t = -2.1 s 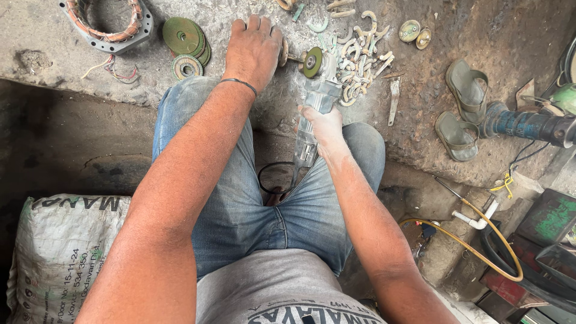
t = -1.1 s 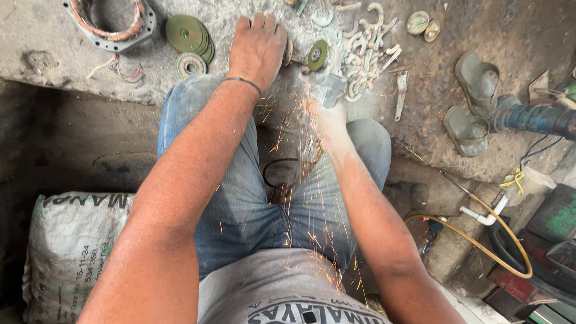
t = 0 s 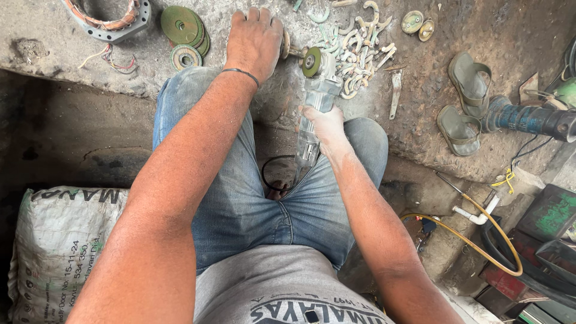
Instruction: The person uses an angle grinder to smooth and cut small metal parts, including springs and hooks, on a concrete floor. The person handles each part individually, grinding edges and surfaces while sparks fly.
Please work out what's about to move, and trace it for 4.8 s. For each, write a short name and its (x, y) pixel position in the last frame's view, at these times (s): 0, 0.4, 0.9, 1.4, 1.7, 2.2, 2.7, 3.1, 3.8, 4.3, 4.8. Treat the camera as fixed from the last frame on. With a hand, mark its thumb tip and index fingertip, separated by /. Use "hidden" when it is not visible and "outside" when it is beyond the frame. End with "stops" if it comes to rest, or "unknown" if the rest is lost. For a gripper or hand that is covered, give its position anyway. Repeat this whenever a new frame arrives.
grey angle grinder with green disc: (320, 101) (320, 99) (318, 100) (319, 100) (319, 100) (320, 98) (321, 101) (322, 98) (341, 91) (346, 97) (344, 95)
coiled metal heating element: (273, 44) (273, 47) (273, 46) (274, 45) (275, 45) (275, 42) (266, 49) (268, 44) (279, 32) (288, 32) (281, 28)
round metal flange cap: (304, 55) (303, 59) (304, 55) (306, 55) (305, 54) (305, 52) (299, 48) (302, 44) (313, 33) (292, 40) (286, 33)
left hand: (266, 39)/(269, 26) (267, 46)/(271, 33) (264, 46)/(267, 29) (264, 47)/(267, 31) (265, 45)/(268, 29) (264, 44)/(266, 32) (264, 52)/(267, 20) (260, 37)/(267, 23) (275, 29)/(272, 16) (292, 35)/(276, 19) (286, 20)/(267, 12)
right hand: (302, 108)/(304, 103) (307, 107)/(308, 99) (303, 107)/(305, 101) (304, 108)/(307, 100) (303, 106)/(307, 99) (305, 107)/(306, 101) (307, 103)/(311, 96) (307, 105)/(310, 99) (328, 90)/(328, 85) (339, 87)/(338, 83) (336, 88)/(335, 83)

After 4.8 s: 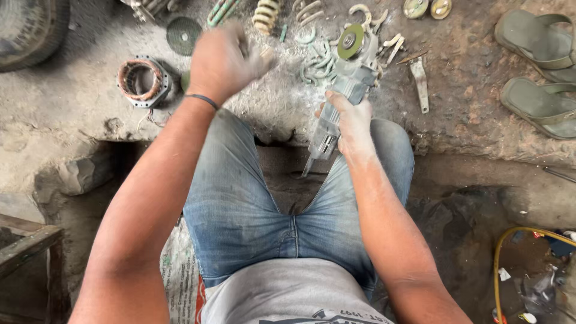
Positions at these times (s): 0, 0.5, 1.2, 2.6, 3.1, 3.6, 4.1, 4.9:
grey angle grinder with green disc: (343, 97) (347, 93) (345, 94) (447, 77) (443, 84) (452, 89) (443, 93) (443, 93)
coiled metal heating element: (248, 58) (251, 75) (239, 61) (212, 99) (218, 91) (249, 73) (270, 78) (270, 87)
round metal flange cap: (268, 59) (272, 74) (257, 61) (252, 100) (250, 99) (282, 77) (301, 72) (313, 84)
left hand: (256, 49)/(242, 49) (254, 71)/(242, 74) (233, 71)/(232, 54) (394, 132)/(404, 87) (229, 105)/(215, 76) (258, 83)/(243, 71) (288, 90)/(271, 79) (294, 107)/(273, 89)
right hand: (330, 93)/(332, 89) (335, 89)/(335, 89) (330, 92)/(332, 89) (428, 71)/(435, 77) (430, 77)/(441, 87) (450, 79)/(450, 87) (311, 81)/(325, 62) (318, 74)/(313, 73)

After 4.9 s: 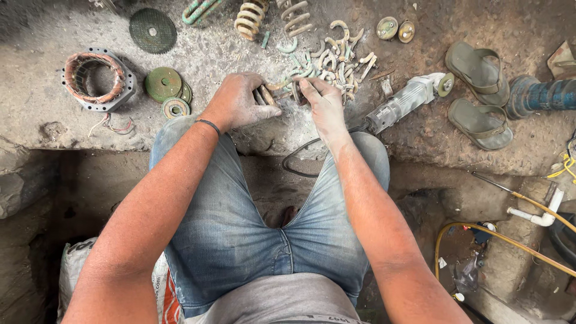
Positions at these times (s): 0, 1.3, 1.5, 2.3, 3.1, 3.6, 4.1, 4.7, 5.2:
round metal flange cap: (298, 92) (305, 97) (302, 101) (305, 99) (298, 101) (304, 100) (308, 101) (301, 100) (297, 95)
left hand: (279, 115)/(255, 95) (272, 114)/(258, 93) (278, 108)/(264, 94) (277, 116)/(261, 92) (273, 114)/(263, 91) (280, 114)/(265, 93) (282, 119)/(274, 91) (282, 120)/(266, 97) (281, 114)/(266, 93)
right hand: (302, 82)/(296, 80) (286, 104)/(300, 98) (288, 100)/(301, 89) (297, 108)/(297, 97) (286, 104)/(297, 97) (295, 96)/(301, 100) (318, 81)/(298, 93) (286, 102)/(304, 111) (294, 95)/(308, 90)

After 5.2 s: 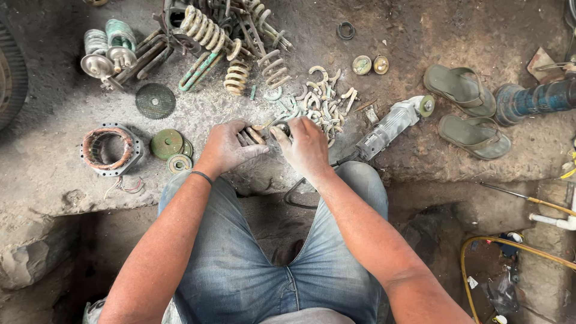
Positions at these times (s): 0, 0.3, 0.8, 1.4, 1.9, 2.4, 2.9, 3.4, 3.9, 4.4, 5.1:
grey angle grinder with green disc: (392, 126) (392, 126) (392, 126) (392, 126) (392, 126) (392, 126) (392, 126) (388, 124) (381, 127) (409, 98) (332, 174)
coiled metal heating element: (248, 137) (246, 136) (248, 134) (249, 137) (246, 136) (239, 132) (241, 127) (232, 129) (238, 139) (237, 122) (237, 122)
round metal flange cap: (282, 131) (285, 135) (285, 129) (279, 129) (277, 131) (294, 135) (310, 120) (323, 94) (338, 66) stops
left hand: (265, 152)/(251, 135) (263, 152)/(251, 127) (264, 148)/(250, 129) (263, 149)/(248, 133) (264, 150)/(246, 136) (258, 143)/(245, 126) (255, 136)/(237, 115) (249, 141)/(230, 126) (249, 135)/(226, 125) (327, 163)/(318, 129) (320, 237)/(316, 213)
right hand: (275, 134)/(288, 127) (284, 123)/(281, 134) (274, 130)/(289, 128) (274, 130)/(287, 128) (271, 131)/(284, 127) (291, 126)/(295, 133) (308, 112)/(308, 114) (390, 111)/(390, 118) (375, 118)/(385, 130) (398, 105)/(422, 93) (347, 189)/(330, 170)

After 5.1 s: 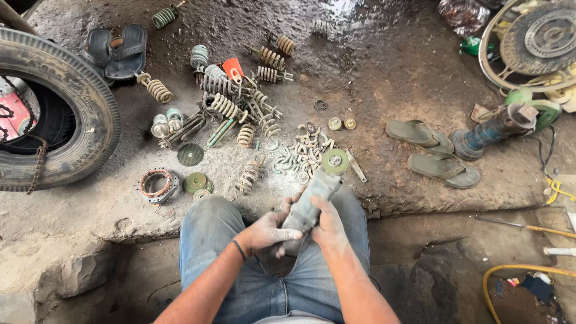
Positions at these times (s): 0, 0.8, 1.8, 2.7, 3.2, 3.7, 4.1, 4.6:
grey angle grinder with green disc: (311, 200) (327, 200) (323, 202) (306, 199) (299, 202) stops
coiled metal heating element: (249, 177) (249, 177) (258, 186) (268, 173) (269, 176) stops
left hand: (299, 237)/(301, 228) (302, 244)/(309, 220) (260, 198)/(252, 184) (271, 184)/(265, 165) (271, 190)/(264, 172) (267, 187)/(264, 172) stops
right hand: (314, 197)/(304, 190) (330, 191)/(323, 184) (325, 197)/(320, 195) (298, 203)/(301, 197) (291, 210)/(294, 201) stops

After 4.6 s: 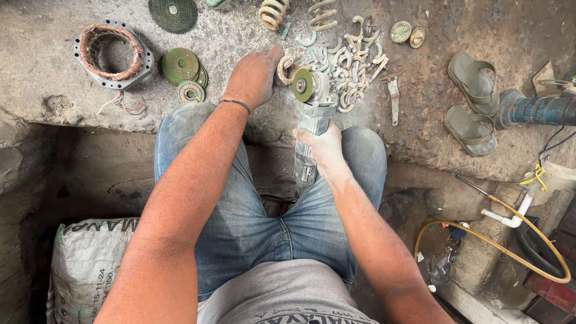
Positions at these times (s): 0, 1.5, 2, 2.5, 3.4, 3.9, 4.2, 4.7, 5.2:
left hand: (263, 77)/(274, 57) (271, 84)/(271, 54) (264, 81)/(270, 52) (263, 80)/(273, 53) (265, 78)/(272, 59) (266, 81)/(271, 59) (264, 78)/(271, 60) (271, 77)/(274, 58) (273, 87)/(284, 48)

